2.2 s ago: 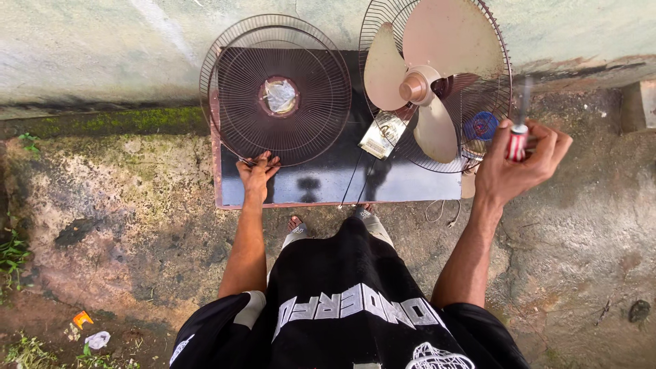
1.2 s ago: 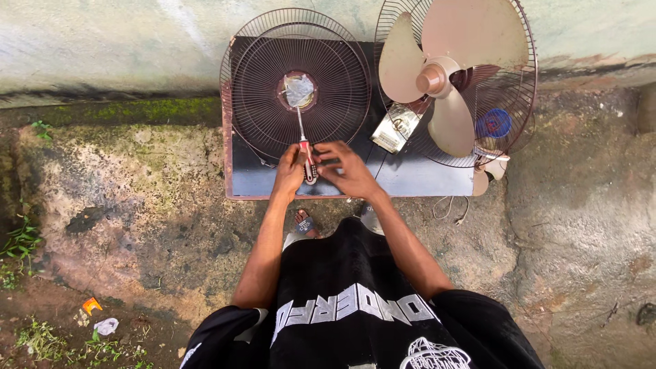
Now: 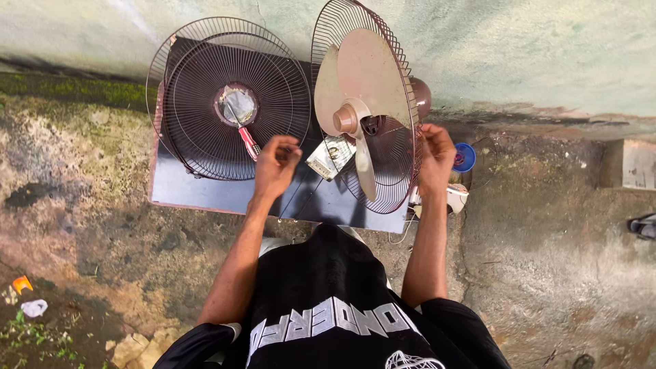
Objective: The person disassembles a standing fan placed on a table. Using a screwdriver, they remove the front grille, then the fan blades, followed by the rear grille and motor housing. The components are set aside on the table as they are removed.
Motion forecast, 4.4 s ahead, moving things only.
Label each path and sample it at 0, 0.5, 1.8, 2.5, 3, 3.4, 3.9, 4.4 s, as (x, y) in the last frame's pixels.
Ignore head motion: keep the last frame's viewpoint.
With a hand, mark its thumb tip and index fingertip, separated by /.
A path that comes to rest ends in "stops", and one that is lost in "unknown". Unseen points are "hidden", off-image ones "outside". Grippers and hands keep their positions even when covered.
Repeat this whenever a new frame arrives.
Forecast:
round wire front grille: (236, 105) (236, 105) (215, 106) (248, 111) (279, 117) (273, 124) (246, 123) (246, 123)
thin dark grille clamp ring: (230, 107) (230, 107) (212, 105) (243, 109) (283, 120) (279, 123) (254, 120) (254, 120)
brown fan body with rear grille: (377, 115) (354, 116) (392, 131) (353, 118) (302, 101) (303, 90) (303, 71) (306, 84)
beige three-blade fan propeller: (348, 117) (325, 115) (361, 130) (314, 112) (266, 106) (275, 96) (274, 76) (286, 96)
left hand: (300, 152)/(296, 141) (338, 135)/(312, 89) (202, 163)/(183, 156) (232, 173)/(208, 154) (259, 180)/(249, 174) (249, 169)/(228, 172) (265, 108)/(225, 54) (278, 81)/(270, 69)
right hand: (415, 136)/(420, 128) (362, 135)/(371, 115) (356, 139)/(366, 130) (320, 139)/(328, 128) (305, 94)/(287, 86) (288, 91)/(297, 75) (304, 114)/(303, 91) (328, 78)/(318, 72)

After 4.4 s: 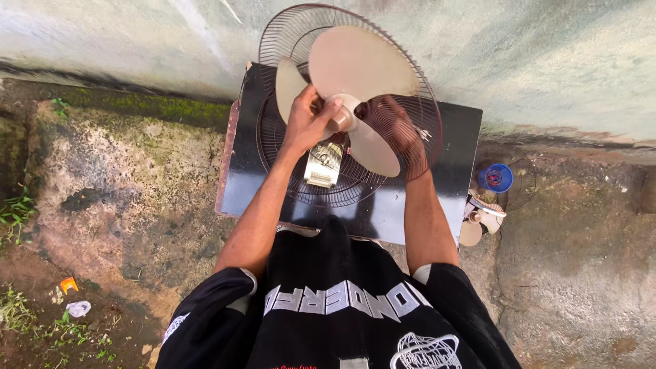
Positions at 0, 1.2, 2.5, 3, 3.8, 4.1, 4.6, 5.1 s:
red and white handled screwdriver: hidden hidden hidden (380, 137) (365, 175) (353, 164) (347, 164) (316, 168)
brown fan body with rear grille: (359, 105) (333, 92) (325, 111) (307, 119) (307, 114) (298, 112) (286, 118) (279, 126)
beige three-blade fan propeller: (340, 115) (324, 114) (313, 135) (296, 144) (301, 133) (285, 138) (276, 145) (268, 148)
left hand: (340, 101)/(332, 90) (309, 109)/(303, 104) (296, 131)/(288, 119) (275, 137)/(257, 117) (276, 126)/(212, 119) (310, 138)/(290, 123) (268, 135)/(263, 126) (265, 142)/(256, 129)
right hand: (380, 99)/(369, 94) (330, 128)/(340, 119) (371, 143)/(365, 116) (386, 145)/(389, 126) (387, 159)/(395, 145) (376, 152)/(380, 137) (366, 161)/(371, 147) (325, 173)/(329, 157)

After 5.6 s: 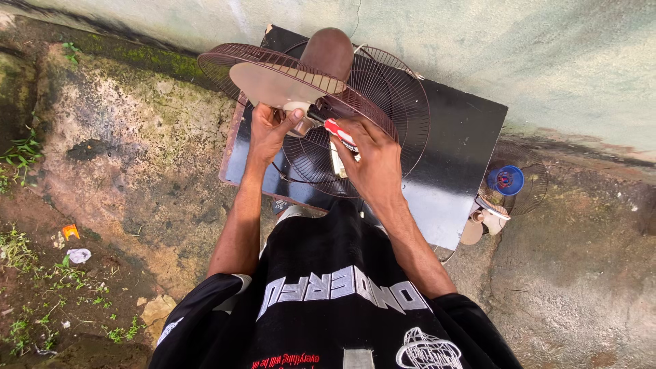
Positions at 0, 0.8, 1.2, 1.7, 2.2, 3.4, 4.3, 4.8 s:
red and white handled screwdriver: (333, 127) (328, 111) (330, 108) (345, 126) (459, 180) (472, 208) (453, 217) (427, 154)
round wire front grille: (353, 121) (353, 121) (353, 121) (353, 121) (353, 121) (450, 137) (442, 133) (443, 121)
thin dark grille clamp ring: (338, 113) (338, 113) (338, 113) (338, 113) (338, 113) (410, 142) (418, 144) (420, 130)
brown fan body with rear grille: (316, 96) (319, 90) (321, 87) (322, 85) (318, 88) (338, 81) (323, 86) (303, 88)
beige three-blade fan propeller: (297, 117) (300, 111) (306, 107) (305, 105) (296, 99) (312, 90) (299, 98) (288, 105)
left hand: (301, 114)/(294, 99) (306, 113)/(296, 98) (312, 106)/(300, 95) (315, 105)/(302, 89) (315, 92)/(299, 74) (331, 81)/(310, 58) (314, 93)/(297, 73) (295, 96)/(286, 84)
right hand: (332, 140)/(336, 123) (323, 121)/(339, 97) (339, 122)/(332, 102) (347, 140)/(355, 121) (452, 156)/(458, 161) (466, 194)/(488, 203) (459, 200)/(461, 218) (459, 148)/(455, 141)

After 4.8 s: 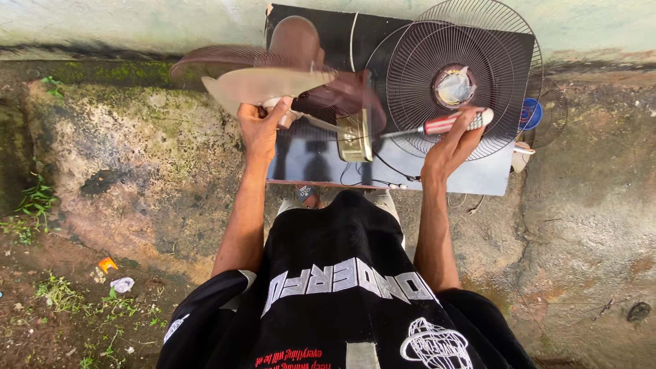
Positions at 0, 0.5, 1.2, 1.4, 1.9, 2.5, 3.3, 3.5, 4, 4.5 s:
red and white handled screwdriver: (438, 126) (403, 132) (361, 144) (354, 139) (351, 144) (400, 162) (362, 117) (343, 108) (331, 89) (336, 96)
brown fan body with rear grille: (291, 88) (283, 103) (292, 84) (298, 86) (340, 81) (344, 86) (330, 87) (328, 80) (334, 79) (334, 79)
beige three-blade fan propeller: (280, 110) (272, 120) (275, 110) (283, 112) (323, 105) (319, 105) (306, 108) (307, 104) (314, 105) (316, 104)
left hand: (286, 99)/(272, 87) (268, 104)/(260, 99) (256, 90)/(261, 87) (266, 93)/(269, 87) (320, 87)/(318, 83) (323, 98)/(312, 80) (307, 97)/(298, 82) (300, 94)/(299, 84) (315, 99)/(306, 82) (317, 97)/(309, 84)
right hand: (472, 115)/(465, 106) (419, 106)/(410, 113) (343, 147)/(358, 135) (339, 144)/(350, 124) (335, 143)/(335, 136) (395, 150)/(397, 144) (368, 122)/(387, 98) (345, 117)/(346, 95) (345, 114)/(330, 94) (350, 122)/(337, 99)

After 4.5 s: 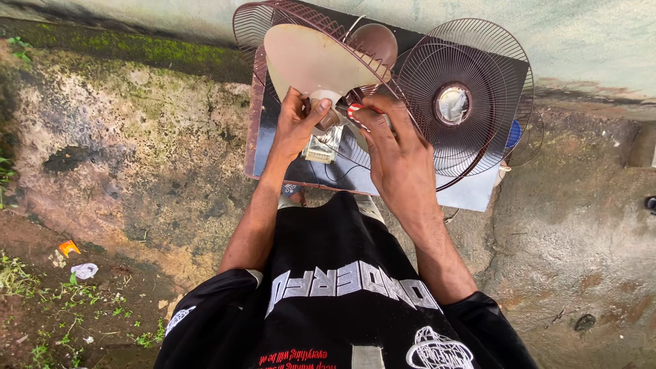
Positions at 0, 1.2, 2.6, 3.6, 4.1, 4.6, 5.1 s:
right hand: (365, 136)/(356, 113) (362, 132)/(363, 111) (360, 133)/(365, 114) (354, 135)/(371, 99) (378, 141)/(366, 110) (375, 135)/(360, 111) (387, 131)/(382, 107)

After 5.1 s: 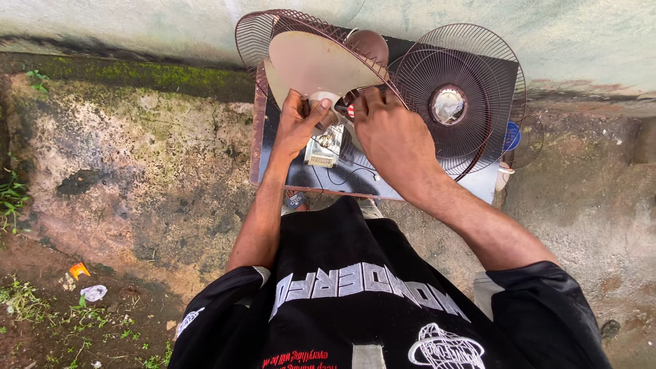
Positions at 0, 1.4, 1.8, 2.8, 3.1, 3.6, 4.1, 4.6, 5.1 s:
red and white handled screwdriver: (351, 111) (351, 109) (355, 109) (357, 108) (356, 113) (356, 109) (356, 113) (357, 117) (354, 134)
beige three-blade fan propeller: (324, 110) (324, 107) (325, 108) (324, 104) (324, 105) (324, 101) (324, 102) (321, 106) (314, 120)
left hand: (328, 102)/(320, 88) (329, 104)/(322, 86) (330, 104)/(321, 87) (338, 118)/(316, 82) (338, 120)/(317, 81) (338, 117)/(319, 82) (340, 118)/(318, 81) (336, 122)/(317, 87) (330, 135)/(309, 98)
right hand: (382, 125)/(375, 103) (375, 123)/(358, 100) (363, 122)/(356, 105) (358, 122)/(357, 107) (349, 126)/(365, 98) (352, 125)/(365, 96) (359, 120)/(360, 96) (362, 128)/(361, 102) (362, 146)/(359, 120)

